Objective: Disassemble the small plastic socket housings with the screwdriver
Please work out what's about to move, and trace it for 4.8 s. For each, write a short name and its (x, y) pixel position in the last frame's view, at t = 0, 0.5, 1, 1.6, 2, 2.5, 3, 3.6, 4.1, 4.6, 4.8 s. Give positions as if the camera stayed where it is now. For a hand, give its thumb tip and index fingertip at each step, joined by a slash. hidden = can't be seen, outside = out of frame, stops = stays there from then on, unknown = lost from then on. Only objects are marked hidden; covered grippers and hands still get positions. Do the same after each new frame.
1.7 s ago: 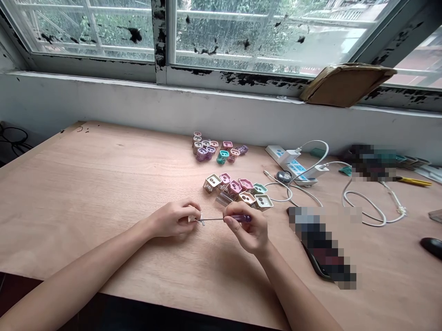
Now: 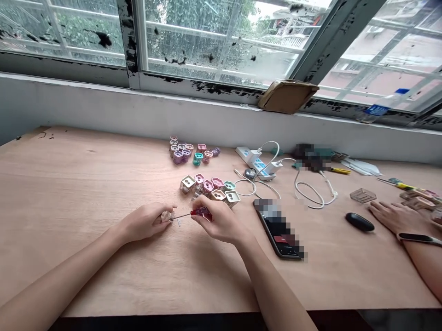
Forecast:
purple-handled screwdriver: (191, 213) (190, 213) (191, 211) (193, 209) (196, 212) (195, 212) (194, 212) (195, 211) (198, 205) (200, 200) (197, 200)
small clear plastic socket housing: (167, 217) (167, 216) (166, 216) (166, 214) (164, 210) (166, 207) stops
tiny metal contact clip: (179, 223) (179, 223) (179, 223) (179, 223) (179, 223) (179, 224) (178, 223) (177, 221) (175, 212) (179, 204) (177, 204)
left hand: (168, 220)/(175, 210) (169, 219)/(175, 209) (168, 220)/(175, 210) (166, 220)/(173, 207) (163, 214)/(169, 206) (163, 210)/(168, 211) (163, 210)/(166, 214) (163, 209)/(167, 212) (162, 209)/(168, 210) (162, 210)/(165, 197) (163, 210)/(164, 197)
right hand: (191, 214)/(193, 213) (190, 212)/(196, 214) (191, 211)/(193, 211) (192, 203)/(197, 207) (194, 203)/(199, 209) (195, 203)/(199, 210) (193, 204)/(197, 210) (193, 202)/(198, 209) (199, 200)/(203, 204) (205, 196)/(208, 196) (203, 198)/(205, 197)

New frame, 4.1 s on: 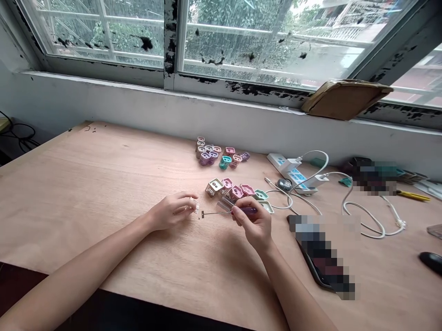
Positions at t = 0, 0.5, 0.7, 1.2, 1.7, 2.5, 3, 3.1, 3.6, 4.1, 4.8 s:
purple-handled screwdriver: (231, 211) (232, 206) (229, 206) (220, 208) (221, 211) (222, 210) (217, 213) stops
tiny metal contact clip: (203, 214) (207, 207) (205, 207) (197, 208) (198, 214) (194, 216) (194, 218) (194, 218) (194, 218) hidden hidden
left hand: (192, 209)/(197, 211) (192, 211)/(195, 198) (192, 210)/(195, 198) (190, 207)/(193, 196) (190, 207)/(193, 197) (190, 207)/(192, 197) (190, 207)/(193, 198) (190, 207)/(193, 198) (191, 209)/(195, 200) (195, 213)/(198, 203) (192, 214)/(197, 206)
right hand: (233, 206)/(235, 211) (240, 203)/(241, 203) (237, 204)/(238, 204) (224, 209)/(223, 208) (225, 210)/(223, 211) (225, 207)/(226, 209) (220, 210)/(220, 213) stops

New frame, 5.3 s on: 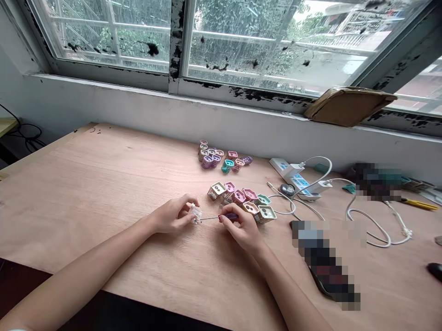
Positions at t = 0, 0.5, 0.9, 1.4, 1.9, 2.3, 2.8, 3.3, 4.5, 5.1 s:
purple-handled screwdriver: (218, 218) (219, 218) (220, 216) (227, 214) (229, 208) (226, 210) (225, 211) (224, 212) (225, 214) (229, 214)
tiny metal contact clip: (196, 222) (196, 221) (196, 221) (200, 215) (203, 208) (200, 210) (199, 212) hidden hidden hidden
left hand: (194, 216)/(199, 207) (195, 214)/(198, 203) (194, 212)/(199, 202) (193, 212)/(199, 202) (195, 216)/(201, 207) (196, 218)/(201, 208) (197, 218)/(202, 210) (196, 218)/(203, 210) (193, 216)/(199, 216) (193, 215)/(199, 210)
right hand: (221, 215)/(222, 217) (221, 215)/(222, 218) (223, 214)/(224, 216) (230, 209)/(232, 212) (236, 206)/(236, 208) (232, 208)/(232, 209) (230, 208)/(231, 210) (230, 209)/(230, 211) (230, 212)/(230, 213) (234, 214)/(234, 215)

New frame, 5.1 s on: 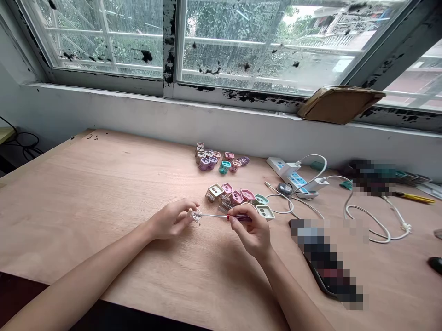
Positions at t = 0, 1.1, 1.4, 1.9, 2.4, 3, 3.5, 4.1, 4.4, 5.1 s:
purple-handled screwdriver: (226, 216) (228, 219) (229, 218) (228, 219) (228, 219) (228, 220) (237, 212) (222, 220) (221, 219) (229, 214)
right hand: (231, 215)/(231, 217) (234, 219)/(233, 221) (234, 218)/(233, 220) (234, 219)/(233, 222) (234, 219)/(234, 222) (234, 220)/(234, 222) (239, 209)/(242, 212) (220, 215)/(224, 218) (221, 214)/(225, 217) (233, 208)/(236, 212)

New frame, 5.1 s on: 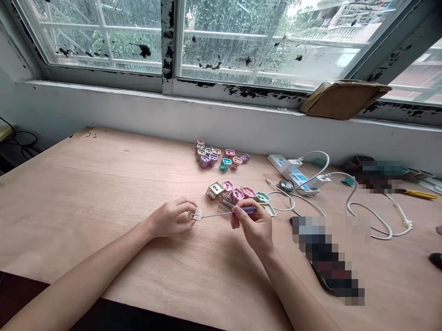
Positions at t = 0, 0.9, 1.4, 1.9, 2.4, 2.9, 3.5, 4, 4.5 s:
right hand: (234, 206)/(237, 210) (235, 207)/(238, 212) (232, 209)/(234, 211) (231, 209)/(233, 211) (239, 208)/(240, 210) (241, 208)/(242, 211) (245, 204)/(246, 208) (236, 207)/(237, 208) (234, 207)/(236, 209)

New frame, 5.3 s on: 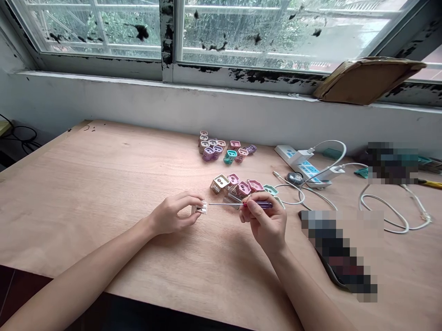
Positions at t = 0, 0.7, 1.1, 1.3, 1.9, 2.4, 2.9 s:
purple-handled screwdriver: (242, 204) (235, 207) (233, 210) (231, 210) stops
right hand: (247, 200)/(249, 203) (236, 202)/(241, 206) (234, 205)/(236, 208) (232, 205)/(235, 208) (230, 209)/(231, 210) (228, 209)/(234, 214) (229, 212)/(230, 210)

